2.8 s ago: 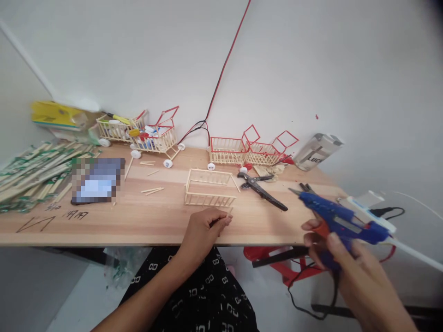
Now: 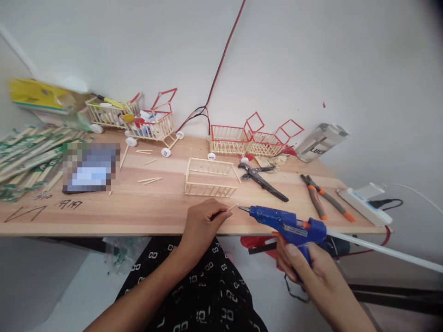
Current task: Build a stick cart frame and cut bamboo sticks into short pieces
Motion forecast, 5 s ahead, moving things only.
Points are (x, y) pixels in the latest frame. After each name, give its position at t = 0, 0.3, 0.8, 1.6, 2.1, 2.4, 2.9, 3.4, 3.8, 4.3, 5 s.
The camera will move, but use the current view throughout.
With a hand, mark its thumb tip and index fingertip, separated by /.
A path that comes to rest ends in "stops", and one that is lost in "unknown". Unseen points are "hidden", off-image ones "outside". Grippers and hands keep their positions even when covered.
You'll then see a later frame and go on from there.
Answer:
blue hot glue gun: (289, 227) (295, 225) (291, 226) (293, 226) (292, 230) (294, 227) (289, 228) (339, 201) (333, 200) stops
short bamboo stick: (232, 207) (234, 208) (234, 211) (235, 210) (233, 209) (234, 209) (229, 209) (230, 210) (231, 204) (239, 206) (257, 212)
left hand: (230, 212)/(232, 215) (230, 212)/(233, 215) (230, 213)/(234, 216) (230, 213)/(233, 217) (230, 213)/(234, 215) (230, 214)/(234, 217) (230, 212)/(233, 214) (229, 212)/(235, 212) (230, 211)/(234, 211) (242, 213)/(242, 217) (262, 224)/(260, 230)
right hand: (281, 242)/(289, 267) (287, 240)/(291, 264) (289, 238)/(286, 257) (286, 239)/(287, 258) (286, 244)/(289, 267) (287, 241)/(288, 262) (287, 241)/(282, 220) (333, 204)/(345, 203) (327, 204)/(333, 208) (270, 217)/(262, 215) (259, 211)/(258, 217)

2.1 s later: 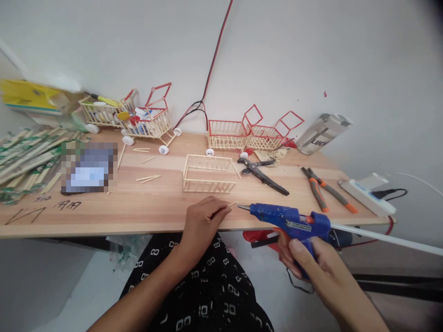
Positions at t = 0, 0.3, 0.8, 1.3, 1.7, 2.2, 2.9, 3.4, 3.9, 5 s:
blue hot glue gun: (292, 223) (294, 221) (289, 222) (341, 193) (335, 192) stops
short bamboo stick: (232, 205) (233, 205) (228, 205) (229, 205) (230, 199) (238, 201) (256, 207) (246, 180) (236, 181) (228, 177)
left hand: (229, 208)/(233, 211) (229, 209)/(233, 212) (229, 207)/(232, 209) (228, 207)/(234, 207) (229, 207)/(233, 206) (242, 208)/(241, 212) (262, 219)/(259, 224) (226, 139)/(226, 141) (223, 161)/(217, 164) (214, 156)/(214, 163)
right hand: (286, 238)/(289, 260) (287, 234)/(289, 255) (287, 234)/(282, 213) (335, 196)/(347, 195) (329, 196)/(334, 200) (270, 211)/(262, 209) (258, 206)/(257, 211) (246, 171)/(247, 176) (236, 175)/(237, 181) (230, 175)/(232, 181)

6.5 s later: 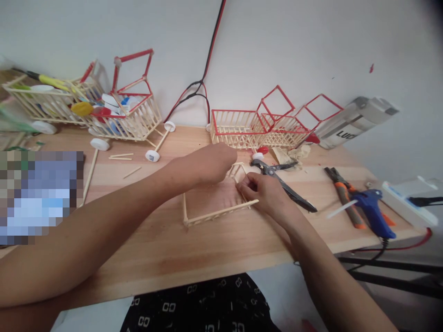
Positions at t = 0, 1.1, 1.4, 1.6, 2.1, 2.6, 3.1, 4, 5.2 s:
left hand: (223, 167)/(223, 173) (222, 166)/(223, 173) (223, 166)/(223, 173) (223, 167)/(222, 175) (229, 169)/(224, 173) (230, 164)/(229, 170) (233, 166)/(233, 171) stops

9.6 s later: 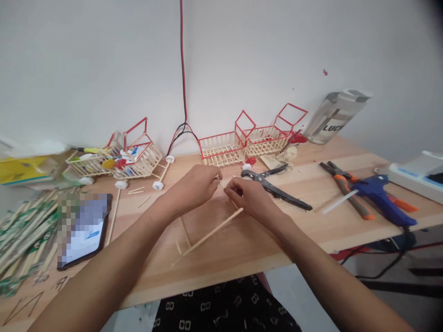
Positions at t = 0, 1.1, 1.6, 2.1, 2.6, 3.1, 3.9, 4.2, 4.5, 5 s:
short bamboo stick: (230, 198) (226, 197) (236, 206) (237, 208) (234, 205) stops
unfinished stick cart frame: (204, 215) (201, 220) (211, 223) (210, 222) (209, 220) (209, 218) (207, 217) stops
left hand: (216, 180)/(222, 184) (213, 180)/(220, 184) (227, 188)/(224, 196) (230, 187)/(226, 195) (224, 182)/(221, 193) (229, 182)/(228, 190) (219, 187)/(223, 190) (225, 186)/(229, 183) (231, 230)/(236, 222) (223, 241)/(237, 231)
right hand: (229, 191)/(230, 196) (224, 190)/(228, 196) (233, 196)/(234, 202) (234, 198)/(233, 202) (231, 198)/(231, 202) (232, 197)/(231, 202) (238, 202)/(240, 208) (247, 209)/(247, 213) (253, 214)/(253, 218) (253, 217)/(251, 221)

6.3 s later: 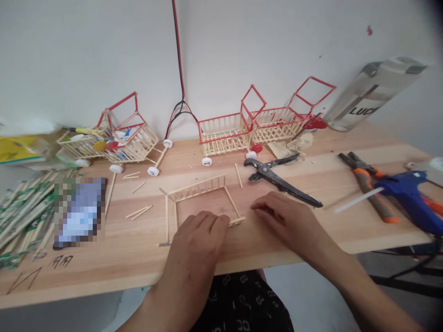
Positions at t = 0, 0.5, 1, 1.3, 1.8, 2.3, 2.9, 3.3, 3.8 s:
short bamboo stick: (232, 202) (232, 202) (228, 202) (228, 202) (228, 200) (226, 195) stops
left hand: (214, 235)/(228, 227) (200, 223)/(209, 206) (217, 186)/(218, 176) (214, 180)/(216, 183) (215, 184)/(216, 189) (211, 181)/(215, 187) (211, 177)/(217, 182) stops
right hand: (261, 209)/(256, 211) (285, 200)/(281, 199) (232, 197)/(240, 203) (229, 197)/(236, 201) (230, 196)/(236, 200) (227, 195)/(233, 200) (229, 189)/(230, 196) stops

